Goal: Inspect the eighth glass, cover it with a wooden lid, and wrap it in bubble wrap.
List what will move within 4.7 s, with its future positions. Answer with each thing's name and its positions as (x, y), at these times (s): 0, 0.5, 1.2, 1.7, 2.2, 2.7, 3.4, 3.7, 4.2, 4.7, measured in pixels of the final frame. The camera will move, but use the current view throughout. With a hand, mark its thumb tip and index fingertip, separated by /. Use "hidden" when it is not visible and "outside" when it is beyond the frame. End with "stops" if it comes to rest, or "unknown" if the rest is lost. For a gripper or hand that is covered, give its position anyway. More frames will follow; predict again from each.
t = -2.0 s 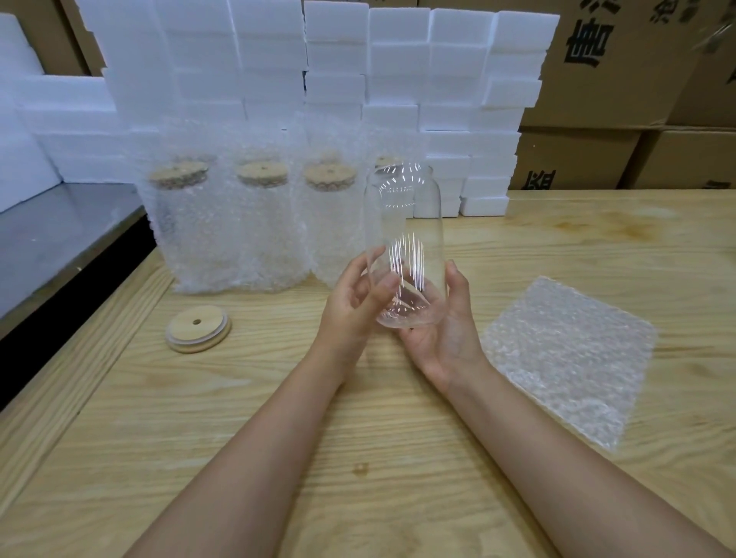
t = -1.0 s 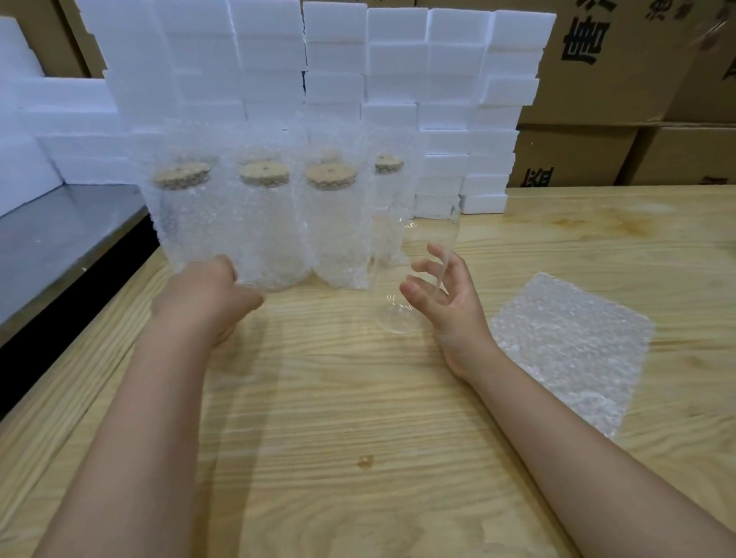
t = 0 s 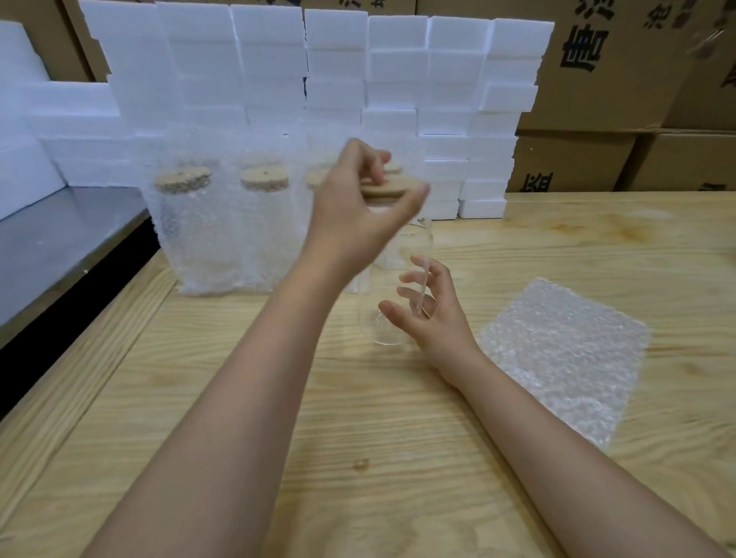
clear drinking glass: (399, 276) (394, 282) (394, 273) (386, 265) (386, 265) (386, 265) (386, 265) (386, 265) (447, 210) (470, 239)
round wooden lid: (389, 188) (403, 221) (397, 216) (388, 210) (388, 210) (388, 210) (388, 210) (388, 210) (492, 145) (504, 170)
bubble wrap pouch: (566, 354) (566, 354) (566, 354) (554, 363) (505, 401) (482, 404) (470, 388) (455, 394) (467, 391) (455, 392)
left hand: (424, 190)/(380, 180) (441, 241)/(427, 204) (406, 297)/(351, 243) (374, 277)/(348, 255) (449, 354)/(449, 354) (446, 322)/(429, 343) (428, 319)/(422, 337) (432, 319)/(424, 333) (430, 313)/(419, 331) (410, 296)/(404, 322)
right hand: (376, 307)/(407, 260) (376, 306)/(407, 259) (381, 328)/(426, 252) (494, 353)/(499, 359) (493, 293)/(487, 277) (445, 332)/(478, 324) (480, 277)/(495, 284) (343, 247)/(379, 154) (449, 149)/(476, 131) (464, 175)/(487, 156)

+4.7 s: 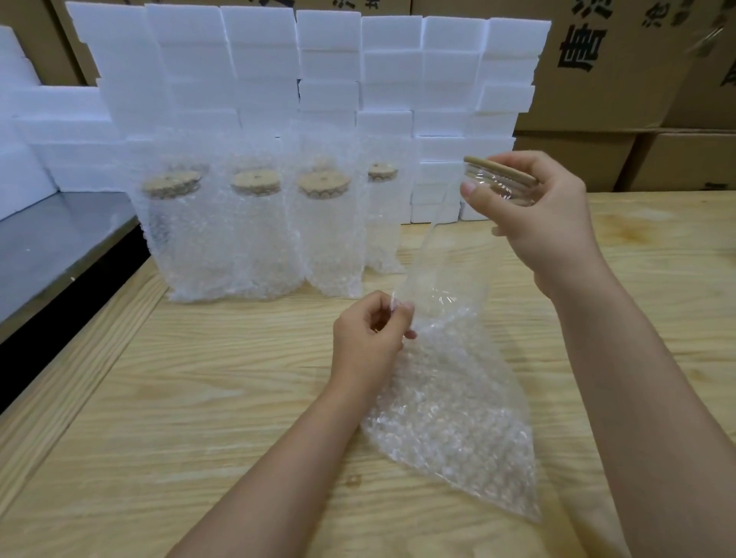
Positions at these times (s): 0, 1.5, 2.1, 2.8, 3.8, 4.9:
clear drinking glass: (466, 244) (451, 248) (431, 261) (415, 282) (397, 285) (453, 261)
round wooden lid: (500, 173) (475, 171) (452, 189) (431, 206) (408, 213) (463, 197)
bubble wrap pouch: (451, 405) (442, 395) (418, 339) (408, 309) (401, 273) (462, 257)
left hand: (405, 302)/(399, 329) (453, 321)/(373, 213) (442, 295)/(362, 197) (419, 285)/(401, 260) (395, 325)/(395, 281) (406, 272)/(425, 246)
right hand: (459, 177)/(483, 158) (433, 180)/(458, 156) (409, 197)/(434, 175) (394, 219)/(412, 201) (473, 197)/(469, 178) (407, 291)/(461, 244)

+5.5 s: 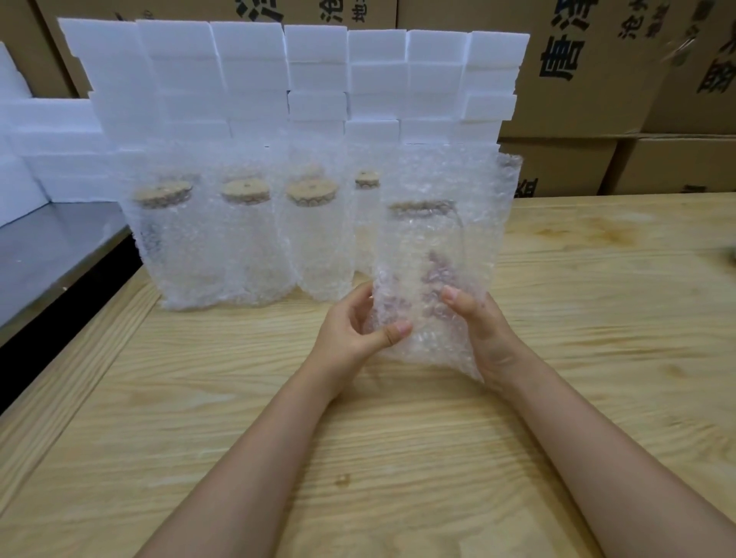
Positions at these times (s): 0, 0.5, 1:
clear drinking glass: (421, 276) (428, 282) (387, 245)
round wooden lid: (421, 208) (435, 225) (389, 193)
bubble wrap pouch: (437, 259) (433, 270) (389, 234)
left hand: (408, 328)/(400, 289) (394, 327)/(376, 278) (329, 306)/(338, 298)
right hand: (429, 298)/(418, 264) (395, 314)/(432, 263) (353, 260)/(401, 229)

